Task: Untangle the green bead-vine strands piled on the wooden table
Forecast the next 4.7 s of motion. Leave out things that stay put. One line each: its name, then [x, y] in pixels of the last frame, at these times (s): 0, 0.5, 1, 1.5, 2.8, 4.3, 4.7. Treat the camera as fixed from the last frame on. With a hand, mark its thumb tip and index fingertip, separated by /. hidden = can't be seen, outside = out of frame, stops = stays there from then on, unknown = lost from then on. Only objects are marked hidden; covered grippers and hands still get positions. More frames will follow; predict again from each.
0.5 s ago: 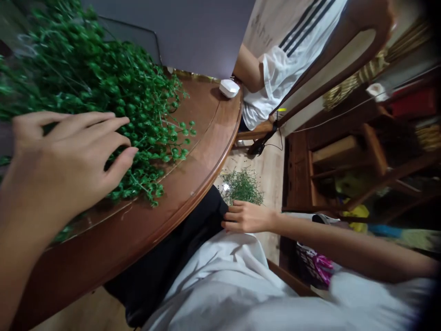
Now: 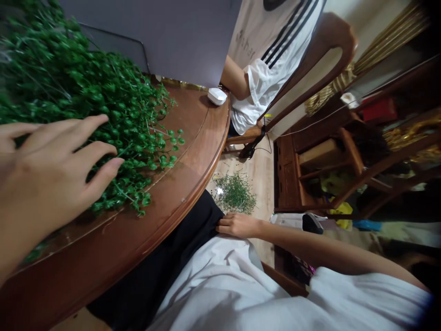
tangled pile of green bead vines: [86, 101] [86, 101] [86, 101] [86, 101] [92, 122] [77, 101] [90, 103]
right hand: [221, 237]/[218, 235] [211, 227]/[211, 226] [181, 264]/[173, 266] unknown

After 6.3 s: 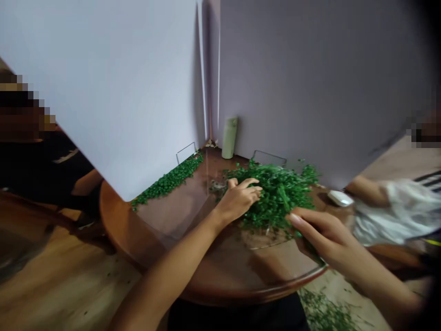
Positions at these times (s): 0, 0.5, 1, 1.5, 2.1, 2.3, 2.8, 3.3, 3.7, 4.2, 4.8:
single green bead-vine strand: hidden [278, 139] [248, 159] [252, 165] [189, 203] [177, 218] [188, 223] [201, 231] [206, 245] [203, 243] [217, 242]
left hand: [254, 195]/[260, 197] [232, 162]/[234, 160] [244, 169]/[243, 182] [244, 169]/[245, 176] [199, 180]/[196, 176] [179, 209]/[178, 209] [180, 214]/[182, 216] [198, 230]/[196, 235] [209, 252]/[210, 253] [225, 251]/[229, 255] [225, 265]/[225, 266]

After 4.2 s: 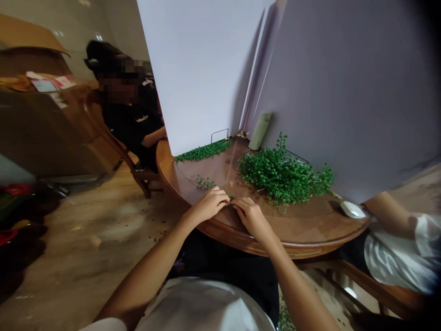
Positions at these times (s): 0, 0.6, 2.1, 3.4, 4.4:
single green bead-vine strand: [215, 190] [224, 191] [232, 196] [236, 194] [236, 193]
left hand: [228, 201]/[230, 204] [225, 206]/[225, 206] [223, 207]/[224, 211] [233, 206]/[234, 208] [208, 174]/[211, 168]
right hand: [236, 205]/[228, 204] [236, 205]/[232, 206] [234, 210]/[232, 214] [240, 209]/[239, 209] [241, 208]/[241, 210]

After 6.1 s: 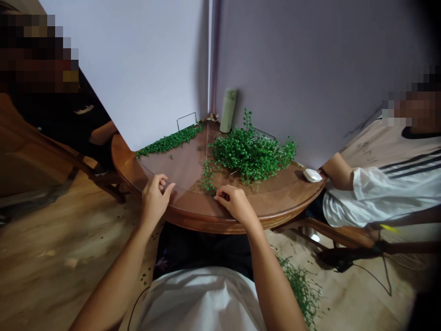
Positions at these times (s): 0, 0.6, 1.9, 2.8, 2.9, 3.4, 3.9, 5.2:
single green bead-vine strand: [208, 180] [208, 180] [204, 177] [201, 180] [204, 177] [201, 173] [199, 174] [166, 179]
left hand: [172, 185]/[169, 181] [174, 189]/[173, 178] [210, 192]/[210, 196] [212, 191]/[210, 197] [211, 191]/[209, 195] [210, 191]/[209, 193] [209, 190]/[210, 191] [177, 191]/[178, 192]
right hand: [217, 197]/[216, 200] [218, 198]/[217, 200] [217, 200]/[215, 197] [218, 206]/[217, 208] [220, 208]/[219, 211] [217, 165]/[215, 155] [221, 184]/[221, 186] [221, 193]/[219, 185]

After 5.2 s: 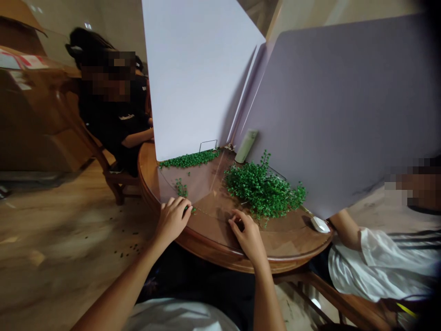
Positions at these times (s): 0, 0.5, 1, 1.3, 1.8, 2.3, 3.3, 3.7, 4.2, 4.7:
single green bead-vine strand: [183, 194] [214, 202] [221, 205] [215, 205] [187, 192] [190, 191] [189, 192] [218, 204] [224, 205] [224, 205]
left hand: [191, 208]/[190, 209] [219, 222]/[219, 223] [221, 222]/[219, 225] [210, 218]/[209, 222] [194, 209]/[192, 213] [194, 209]/[192, 213] [199, 211]/[197, 215] [223, 222]/[223, 224] stops
right hand: [232, 221]/[231, 212] [227, 225]/[226, 224] [226, 228]/[225, 229] [229, 226]/[229, 229] [231, 228]/[231, 221] [230, 228]/[229, 221] [226, 228]/[225, 220] [225, 228]/[226, 227] [228, 226]/[223, 220] [228, 228]/[224, 221]

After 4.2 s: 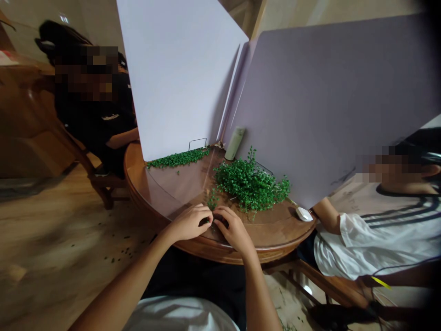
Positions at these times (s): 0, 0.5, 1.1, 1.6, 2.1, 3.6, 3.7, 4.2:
single green bead-vine strand: [212, 201] [212, 201] [207, 200] [198, 193] [177, 186] [175, 189] [174, 188] [192, 198]
left hand: [210, 222]/[210, 225] [212, 220]/[211, 222] [209, 217]/[209, 220] [203, 209]/[205, 213] [189, 200]/[189, 204] [186, 198]/[187, 201] [187, 199]/[188, 200] [206, 215]/[208, 216]
right hand: [217, 221]/[211, 215] [216, 223]/[212, 216] [217, 222]/[217, 220] [219, 222]/[219, 223] [221, 218]/[220, 213] [196, 199]/[192, 185] [195, 198]/[192, 189] [216, 217]/[212, 217]

